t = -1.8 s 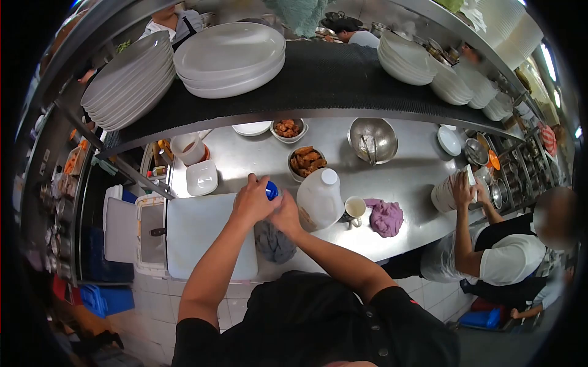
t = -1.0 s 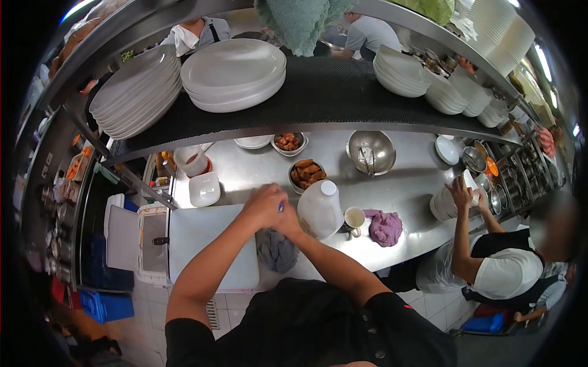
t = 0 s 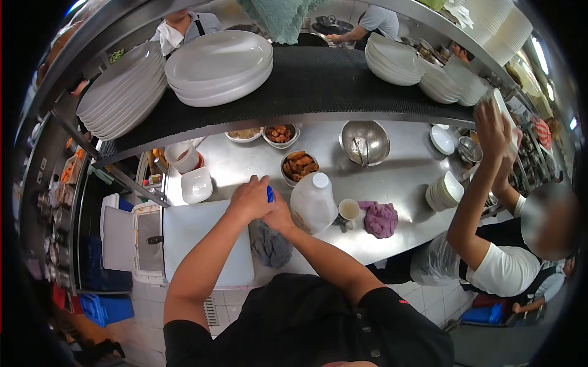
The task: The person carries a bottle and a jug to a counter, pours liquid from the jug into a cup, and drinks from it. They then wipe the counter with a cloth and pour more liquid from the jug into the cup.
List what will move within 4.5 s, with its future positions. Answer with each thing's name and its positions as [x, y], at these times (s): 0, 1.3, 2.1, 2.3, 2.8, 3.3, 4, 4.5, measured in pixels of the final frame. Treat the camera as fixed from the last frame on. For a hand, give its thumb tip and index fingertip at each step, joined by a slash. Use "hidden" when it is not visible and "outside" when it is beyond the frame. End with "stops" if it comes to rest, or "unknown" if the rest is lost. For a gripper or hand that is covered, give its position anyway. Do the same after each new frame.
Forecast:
clear bottle with blue cap: [270, 197] [311, 250] [308, 249] [308, 250] stops
black coffee mug with white lettering: [347, 212] [347, 212] [350, 210] [349, 211] [347, 212] [357, 220] [354, 235] [334, 244]
left hand: [271, 203]/[270, 184] [325, 256]/[313, 242] [320, 260]/[305, 246] [320, 260]/[304, 247] [320, 260]/[304, 247] [320, 259]/[305, 248] [322, 258]/[306, 248] [313, 254]/[299, 230]
right hand: [255, 208]/[264, 187] [313, 255]/[310, 235] [343, 216]/[348, 215] [353, 224]/[364, 220] [345, 221]/[348, 228] [365, 226]/[357, 228] [366, 241]/[355, 242] [343, 251]/[340, 254]

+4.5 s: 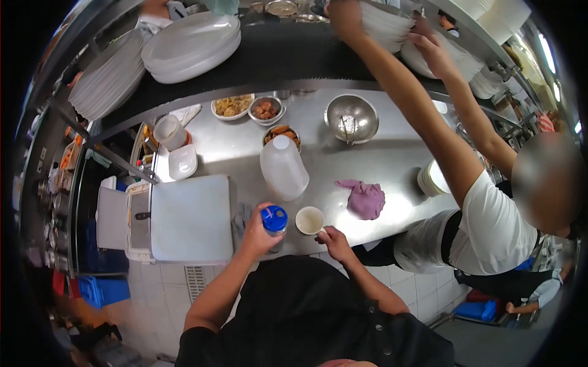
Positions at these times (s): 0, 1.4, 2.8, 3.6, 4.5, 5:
clear bottle with blue cap: [275, 228] [233, 252] [226, 252] [224, 249] stops
black coffee mug with white lettering: [310, 221] [280, 230] [276, 228] [273, 228] [271, 227] [265, 225]
left hand: [283, 229]/[268, 203] [258, 248]/[271, 222] [250, 247]/[267, 222] [249, 244]/[263, 217] [244, 244]/[259, 216] [241, 243]/[256, 211]
right hand: [319, 228]/[317, 232] [289, 236]/[293, 236] [287, 235]/[291, 237] [284, 233]/[288, 232] [280, 232]/[284, 232] [275, 231]/[278, 230]

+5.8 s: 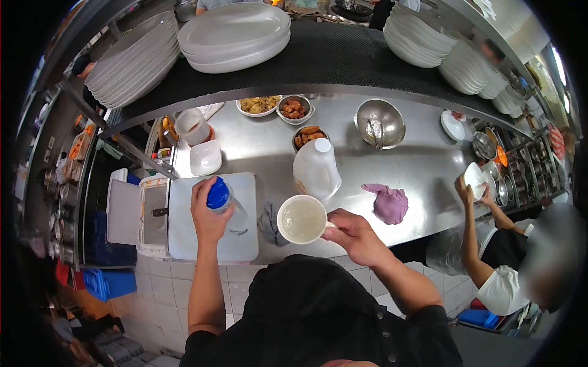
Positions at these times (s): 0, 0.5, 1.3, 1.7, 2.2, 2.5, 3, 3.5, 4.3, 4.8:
black coffee mug with white lettering: [302, 219] [341, 277] [367, 284] [374, 284] [379, 282] [374, 284] [369, 279] [373, 283] [379, 285] [362, 276]
left hand: [233, 204]/[220, 176] [227, 204]/[208, 189] stops
right hand: [324, 228]/[321, 225] [387, 296]/[391, 280] [432, 318]/[419, 296] [437, 324]/[432, 297] [438, 331]/[435, 293] [440, 316]/[426, 289] [438, 312]/[419, 284] [442, 329]/[436, 295] [437, 343]/[442, 300] [427, 313]/[415, 279]

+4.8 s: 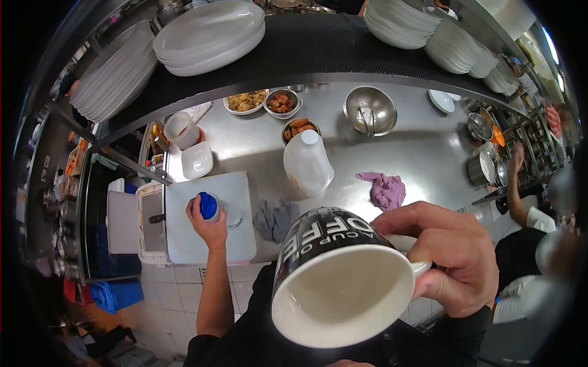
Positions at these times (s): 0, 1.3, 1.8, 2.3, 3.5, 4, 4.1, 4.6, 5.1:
clear bottle with blue cap: [217, 211] [218, 212] [219, 212] [218, 212] [219, 211] [218, 211] [219, 211] [272, 227] [312, 219]
black coffee mug with white lettering: [341, 277] [363, 290] [365, 291] [347, 255] [378, 287] [388, 286] [393, 286] [390, 219] [374, 210]
left hand: [219, 206]/[198, 193] [219, 206]/[198, 192] [219, 206]/[198, 193] [219, 206]/[198, 193] [219, 207]/[199, 193] [220, 206]/[199, 193] [220, 206]/[199, 193] [276, 222]/[262, 199] [319, 225]/[316, 203]
right hand: [411, 321]/[404, 276] [417, 354]/[440, 302] [432, 352]/[441, 297] [397, 271]/[391, 252] [438, 349]/[453, 297] [444, 361]/[460, 303] [453, 351]/[458, 291] [414, 230]/[413, 228] [386, 221]/[381, 221]

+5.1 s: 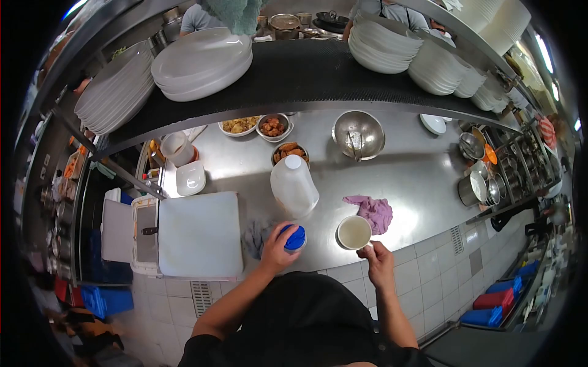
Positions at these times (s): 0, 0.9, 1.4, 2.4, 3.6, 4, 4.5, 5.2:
clear bottle with blue cap: [292, 239] [306, 234] [305, 238] [278, 257] [280, 255] [297, 239] stops
black coffee mug with white lettering: [354, 233] [345, 236] [342, 234] [320, 245] [322, 241] [329, 237] [344, 232] [388, 219]
left hand: [300, 245]/[297, 225] [315, 228]/[309, 225] [314, 250]/[304, 231] [297, 261]/[318, 233] [300, 257]/[316, 228] [305, 246]/[315, 217] [304, 241]/[299, 222] [305, 241]/[300, 221]
right hand: [365, 244]/[361, 244] [355, 246]/[353, 246] [353, 242]/[350, 243] [328, 249]/[328, 249] [332, 247]/[332, 246] [341, 246]/[340, 247] [356, 241]/[355, 243] [410, 229]/[404, 233]

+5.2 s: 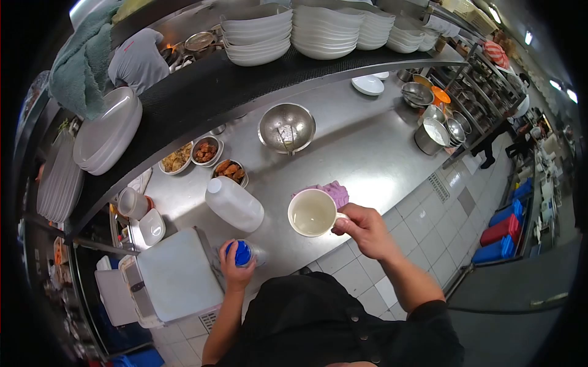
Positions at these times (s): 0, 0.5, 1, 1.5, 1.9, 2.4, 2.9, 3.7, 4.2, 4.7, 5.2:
clear bottle with blue cap: [243, 255] [249, 252] [250, 252] [246, 252] [243, 252] [242, 252] [238, 255] [161, 234] [151, 210] [146, 206] [146, 206]
black coffee mug with white lettering: [312, 213] [359, 241] [368, 271] [322, 301] [275, 267] [201, 90] [204, 77] stops
purple cloth: [334, 193] [334, 193] [334, 193] [334, 193] [334, 193] [334, 193] [334, 193] [276, 242] [285, 234] [290, 235] [290, 235]
left hand: [253, 255]/[237, 240] [254, 253]/[236, 239] [254, 252]/[235, 238] [251, 252]/[234, 239] [252, 251]/[234, 240] [253, 253]/[235, 239] [246, 254]/[225, 242] [162, 229]/[138, 218] [151, 203]/[133, 195] [177, 173]/[177, 172] [178, 161]/[180, 156]
right hand: [334, 219]/[334, 223] [400, 237]/[392, 224] [430, 286]/[419, 257] [393, 332]/[398, 294] [327, 281]/[347, 249] [212, 73]/[216, 91] [304, 173]/[303, 164] [271, 253]/[265, 242] [276, 242]/[275, 229] [255, 235]/[260, 218] [240, 215]/[246, 209]

